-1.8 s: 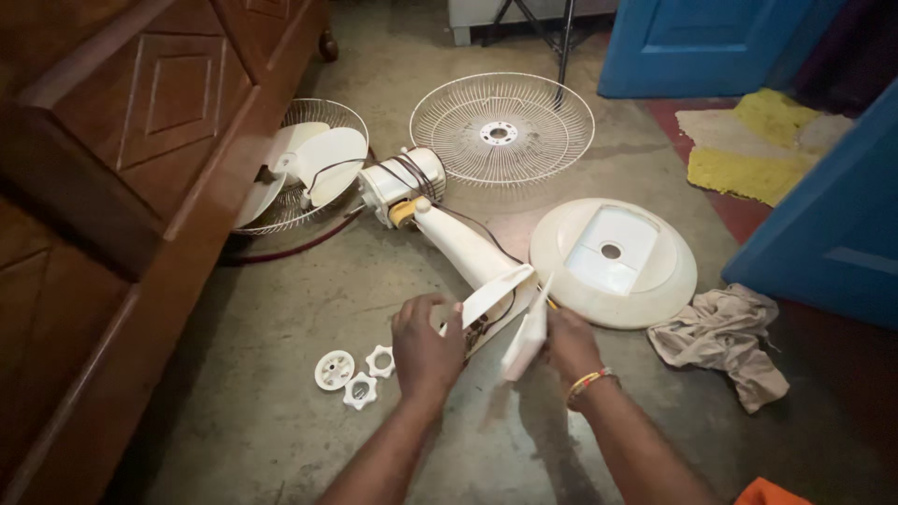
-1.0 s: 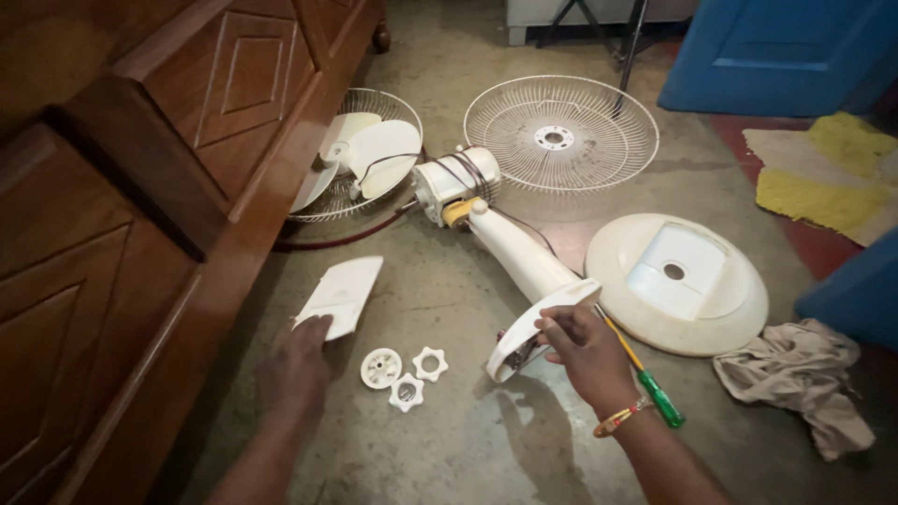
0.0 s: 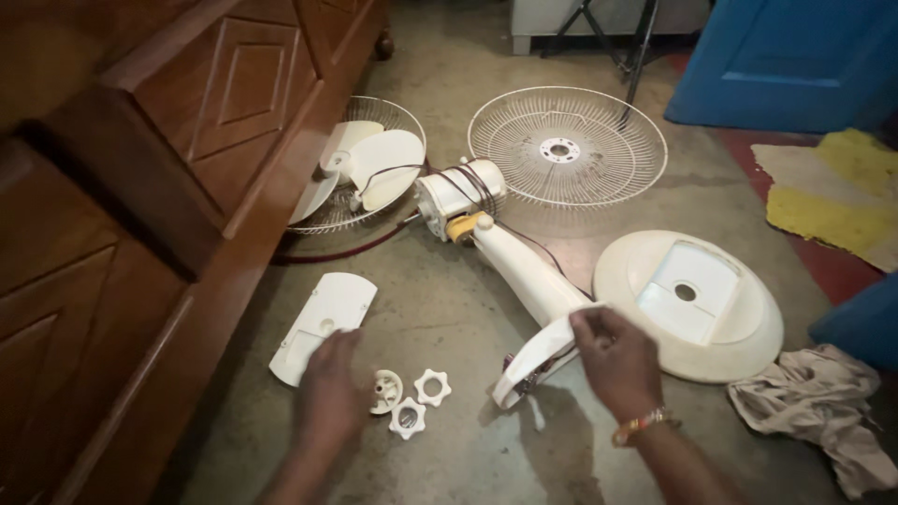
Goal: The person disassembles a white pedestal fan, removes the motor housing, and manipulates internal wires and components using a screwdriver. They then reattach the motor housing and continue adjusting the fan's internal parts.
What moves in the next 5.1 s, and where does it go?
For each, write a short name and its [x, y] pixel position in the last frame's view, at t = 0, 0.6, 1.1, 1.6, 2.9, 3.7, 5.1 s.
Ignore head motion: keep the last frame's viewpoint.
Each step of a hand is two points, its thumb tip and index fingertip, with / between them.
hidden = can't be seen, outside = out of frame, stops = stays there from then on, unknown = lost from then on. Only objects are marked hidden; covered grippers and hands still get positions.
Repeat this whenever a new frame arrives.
white fan body with motor: [514, 267] [515, 260] [537, 277] [543, 282] [573, 296] [626, 288] [678, 327]
black power cord: [471, 185] [471, 185] [512, 173] [534, 72] [591, 111] [639, 123] [662, 216]
left hand: [371, 381]/[354, 330] [500, 255]/[487, 268] [536, 243]/[528, 240] [571, 262]/[537, 232] [570, 311]/[554, 269] [720, 189]/[567, 100] [747, 256]/[673, 145]
right hand: [575, 325]/[584, 324] [535, 317]/[564, 277] [553, 342]/[577, 298] [532, 342]/[559, 285] [718, 118]/[714, 95] [667, 123]/[668, 130] [795, 266]/[768, 243]

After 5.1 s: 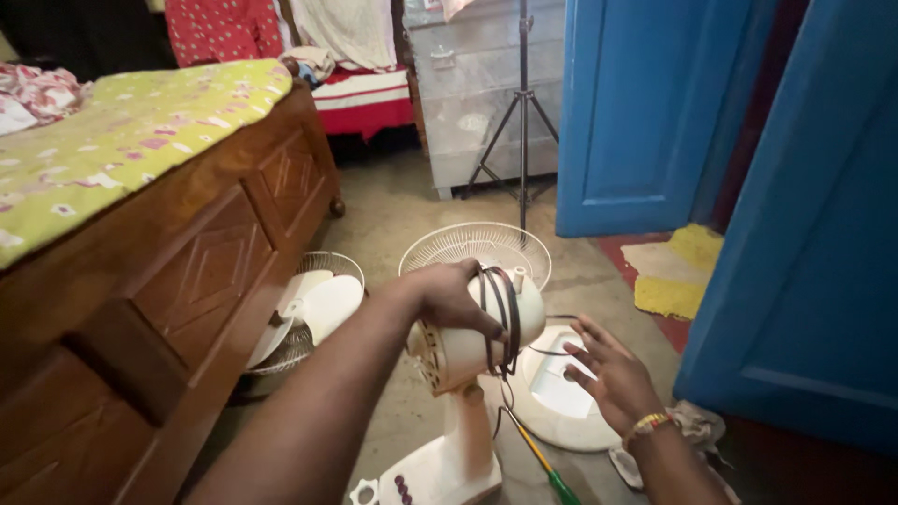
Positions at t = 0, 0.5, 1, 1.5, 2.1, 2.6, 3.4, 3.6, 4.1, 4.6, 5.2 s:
black power cord: [508, 316] [504, 311] [511, 313] [514, 322] [532, 359] [507, 347] [491, 352] [530, 353] [515, 361] [522, 341] [518, 376]
left hand: [499, 342]/[475, 277] [491, 346]/[499, 243] [499, 333]/[473, 267] [497, 337]/[500, 260] [494, 336]/[481, 270] [502, 326]/[481, 265] [494, 320]/[502, 263] [491, 322]/[490, 262] [498, 279]/[466, 261] [506, 318]/[499, 267] [471, 272]/[456, 251]
right hand: [590, 338]/[581, 323] [526, 273]/[522, 263] [528, 236]/[514, 236] [556, 288]/[543, 298] [588, 381]/[588, 390] [563, 334]/[572, 323] [535, 323]/[525, 294] [556, 313]/[556, 285] [504, 353]/[529, 355] [523, 317]/[529, 312] [536, 328]/[539, 315]

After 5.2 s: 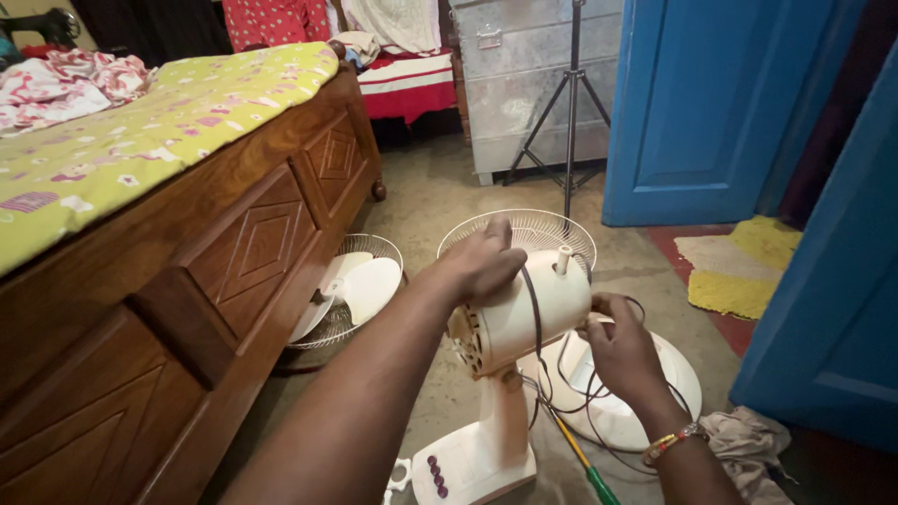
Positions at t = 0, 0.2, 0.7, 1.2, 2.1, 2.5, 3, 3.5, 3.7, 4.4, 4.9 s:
white fan body with motor: [501, 382] [497, 381] [497, 381] [498, 381] [500, 384] [500, 381] [498, 375] [495, 372] [503, 371] [506, 355] [505, 352]
black power cord: [564, 365] [563, 366] [565, 359] [558, 357] [587, 360] [584, 370] [600, 366] stops
left hand: [520, 252]/[503, 231] [521, 259]/[507, 250] [541, 262]/[516, 246] [541, 262]/[535, 245] [558, 291]/[523, 250] [552, 293]/[495, 254] [555, 299]/[506, 262] [531, 254]/[514, 244] [429, 284]/[437, 282] [527, 366]/[516, 348] [521, 363]/[504, 352]
right hand: [586, 315]/[589, 303] [582, 332]/[585, 311] [562, 311]/[571, 322] [548, 327]/[572, 330] [622, 306]/[628, 275] [585, 359]/[583, 313] [512, 385]/[494, 411] [515, 363]/[506, 396] [518, 362]/[510, 395] [524, 372]/[530, 385] [524, 364]/[531, 376]

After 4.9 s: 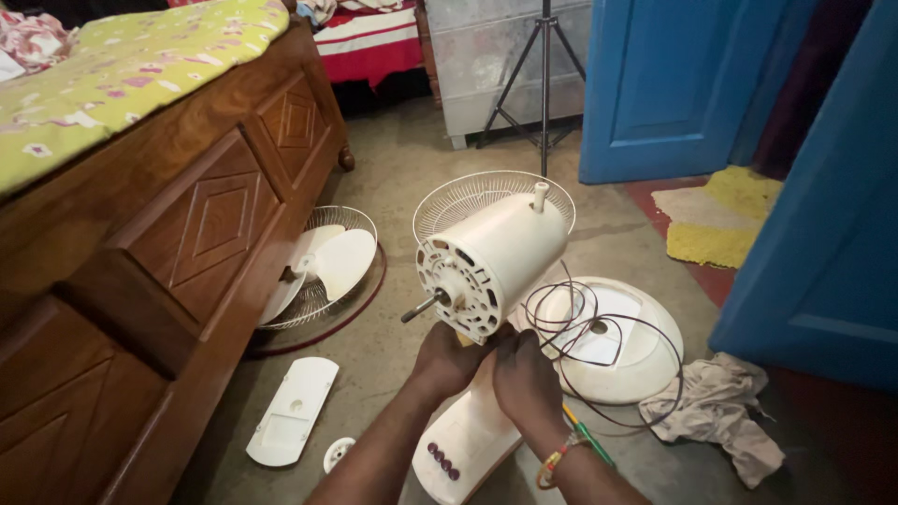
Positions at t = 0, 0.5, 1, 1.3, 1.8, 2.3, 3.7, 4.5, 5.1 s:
white fan body with motor: [487, 323] [484, 324] [483, 323] [485, 323] [484, 338] [483, 344] stops
left hand: [504, 332]/[485, 322] [493, 329]/[484, 323] [491, 333]/[490, 322] [494, 343]/[481, 320] [543, 168]/[500, 199] [518, 259]/[480, 198] stops
right hand: [507, 333]/[515, 345] [507, 327]/[510, 335] [502, 333]/[510, 316] [505, 345]/[514, 321] [507, 341]/[513, 335] [501, 336]/[513, 328] [495, 346]/[512, 319] [504, 340]/[512, 327] [502, 349]/[510, 330]

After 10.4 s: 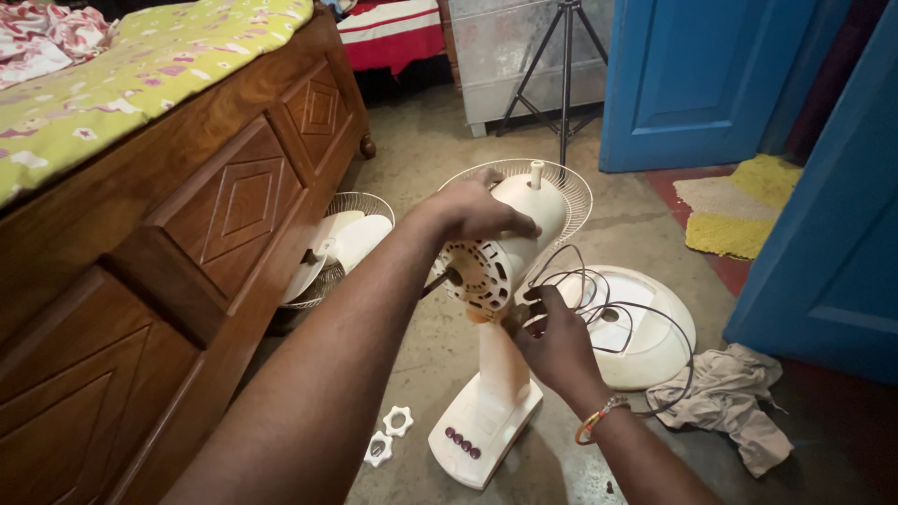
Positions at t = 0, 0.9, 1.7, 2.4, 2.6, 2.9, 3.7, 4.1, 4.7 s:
left hand: [532, 238]/[493, 179] [533, 238]/[493, 180] [533, 239]/[492, 181] [533, 238]/[492, 179] [531, 238]/[492, 181] [532, 238]/[493, 181] [532, 238]/[491, 180] [532, 239]/[491, 178] [519, 209]/[487, 185]

